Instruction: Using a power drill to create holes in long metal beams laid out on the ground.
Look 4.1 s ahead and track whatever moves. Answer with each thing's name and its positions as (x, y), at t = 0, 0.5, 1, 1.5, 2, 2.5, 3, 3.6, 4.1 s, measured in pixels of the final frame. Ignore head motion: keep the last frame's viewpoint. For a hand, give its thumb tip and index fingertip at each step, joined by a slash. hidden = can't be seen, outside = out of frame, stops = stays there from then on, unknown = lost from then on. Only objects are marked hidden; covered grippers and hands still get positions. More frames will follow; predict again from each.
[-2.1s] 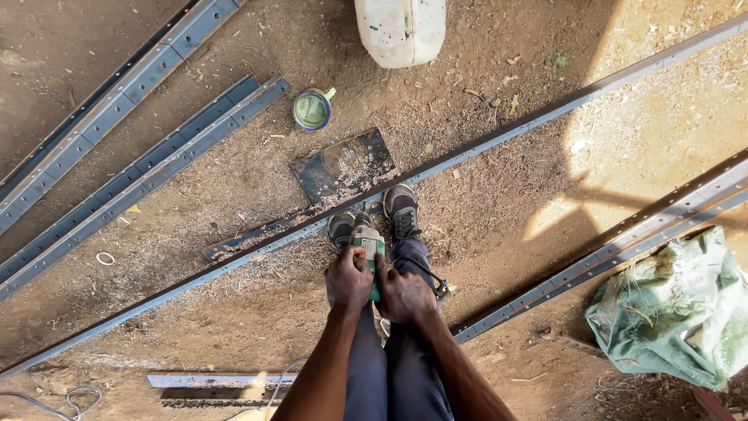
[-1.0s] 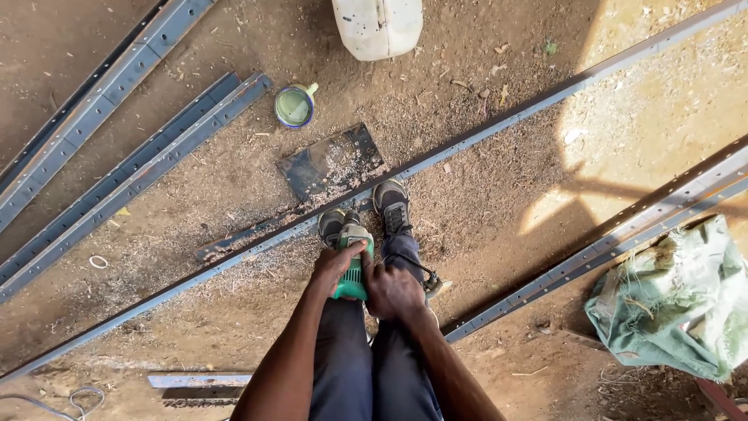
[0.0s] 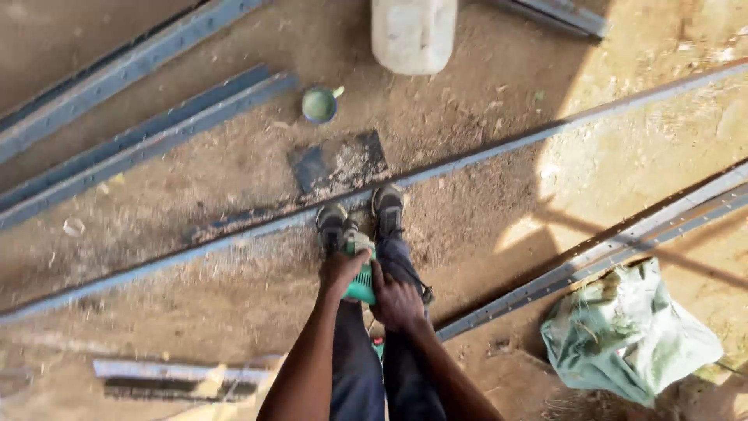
green power drill: (360, 269) (348, 333) (353, 312) (222, 362) (218, 376) (231, 370) (242, 365) (273, 356) (272, 358)
long narrow steel angle beam: (368, 194) (368, 194) (368, 194) (368, 194) (330, 191) (341, 196) (371, 192) (287, 238) (287, 238)
left hand: (372, 258)/(356, 275) (345, 310)/(342, 323) (286, 337)/(327, 329) (195, 345)/(208, 335) (195, 366)/(210, 358) (208, 358)/(226, 347) (227, 365)/(234, 348) (248, 334)/(261, 333) (244, 335)/(259, 337)
right hand: (375, 313)/(376, 268) (385, 365)/(362, 314) (370, 353)/(380, 302) (240, 371)/(246, 342) (241, 243)/(232, 230) (291, 224)/(293, 221) (431, 178)/(434, 178) (300, 338)/(300, 339) (316, 347)/(321, 337)

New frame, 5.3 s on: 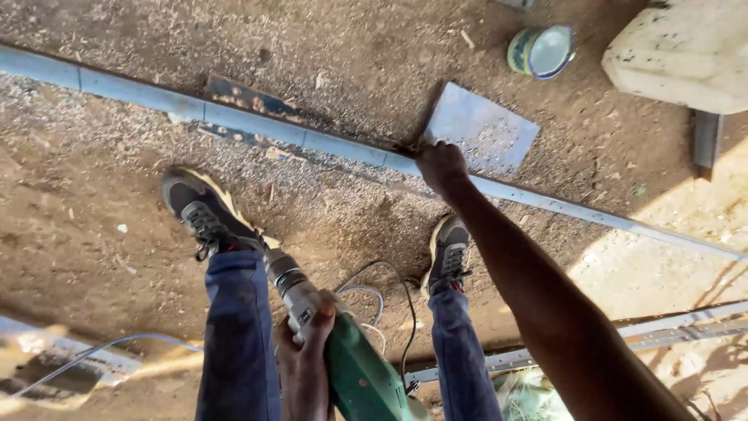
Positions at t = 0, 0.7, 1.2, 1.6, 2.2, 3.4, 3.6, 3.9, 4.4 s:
green power drill: (351, 363) (349, 367) (327, 373) (266, 346) (244, 311) (204, 184) (201, 184) (199, 167) (198, 174)
left hand: (321, 315)/(308, 317) (331, 311)/(316, 314) (293, 309)/(284, 309) (199, 267)/(227, 270) (192, 236)/(223, 248) (188, 115)/(210, 139) (185, 114)/(211, 139) (183, 106)/(199, 124) (183, 109)/(206, 124)
right hand: (417, 172)/(412, 165) (425, 172)/(424, 166) (378, 293)/(367, 285) unknown

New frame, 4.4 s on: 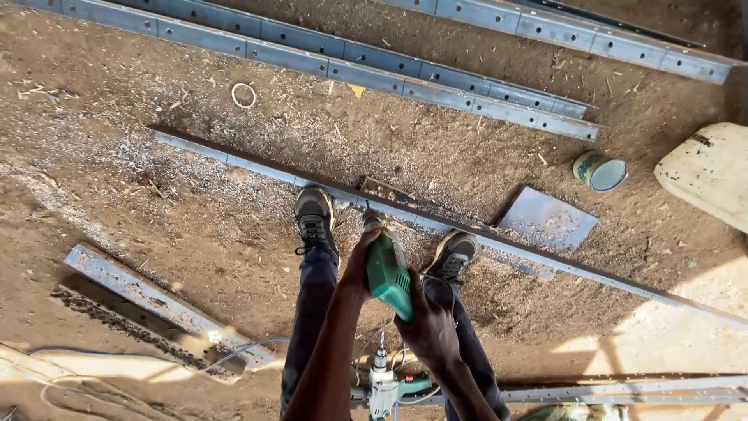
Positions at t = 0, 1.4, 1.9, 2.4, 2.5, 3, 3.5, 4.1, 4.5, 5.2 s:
green power drill: (387, 269) (369, 254) (370, 246) (364, 242) (363, 240) (364, 241) (367, 239) (377, 245) (371, 238) (371, 238)
left hand: (380, 230)/(387, 235) (345, 262)/(349, 259) (347, 255)/(354, 253) (335, 252)/(348, 257) (336, 251)/(344, 256) (339, 248)/(340, 248) (340, 244)/(341, 245) (350, 246)/(366, 260) (343, 247)/(357, 253) (340, 247)/(348, 250)
right hand: (406, 311)/(415, 267) (371, 316)/(387, 265) (371, 310)/(386, 260) (368, 300)/(378, 254) (366, 302)/(375, 262) (360, 305)/(376, 276) (363, 297)/(385, 255) (368, 302)/(386, 255) (365, 303)/(380, 265) (366, 296)/(386, 252)

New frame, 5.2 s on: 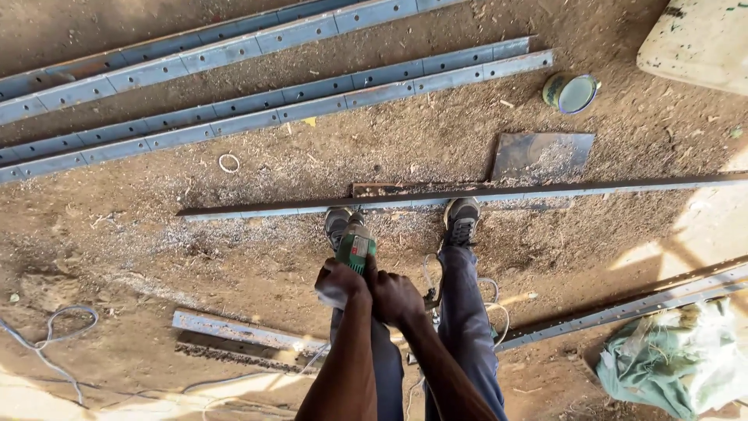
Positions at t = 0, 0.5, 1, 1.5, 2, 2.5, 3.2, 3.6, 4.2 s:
right hand: (369, 295)/(371, 255) (369, 294)/(369, 254) (373, 296)/(374, 254) (368, 294)/(369, 254) (364, 294)/(367, 255) (364, 297)/(367, 254) (365, 295)/(366, 255) (367, 296)/(367, 257) (369, 295)/(371, 280)

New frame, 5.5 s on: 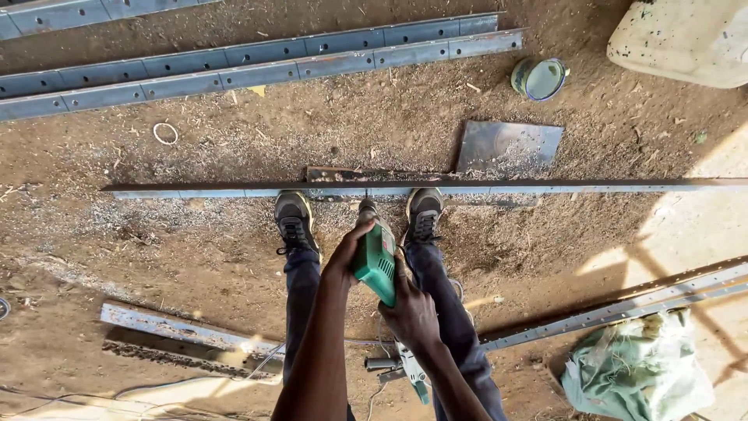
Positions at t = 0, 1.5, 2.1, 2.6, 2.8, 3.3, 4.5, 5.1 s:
green power drill: (376, 257) (379, 254) (375, 259) (373, 250) (373, 253) (371, 254) (371, 240) (374, 241)
left hand: (375, 220)/(382, 228) (377, 217)/(384, 220) (378, 241)/(364, 245) (374, 244)/(357, 244) (373, 243)/(352, 240) (371, 248)/(354, 242) (347, 242)/(353, 249) (385, 260)/(380, 246)

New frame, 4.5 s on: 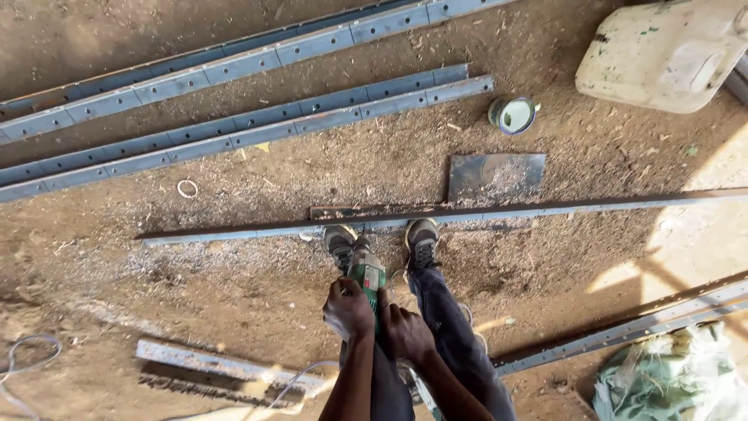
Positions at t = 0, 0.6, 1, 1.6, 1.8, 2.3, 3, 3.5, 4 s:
left hand: (346, 280)/(352, 285) (380, 294)/(375, 282) (376, 291)/(376, 283) (370, 287)/(374, 282) (369, 286)/(373, 282) stops
right hand: (383, 325)/(383, 290) (382, 329)/(386, 295) (385, 325)/(386, 293) (383, 326)/(384, 287) (379, 326)/(383, 298) (374, 323)/(380, 306) stops

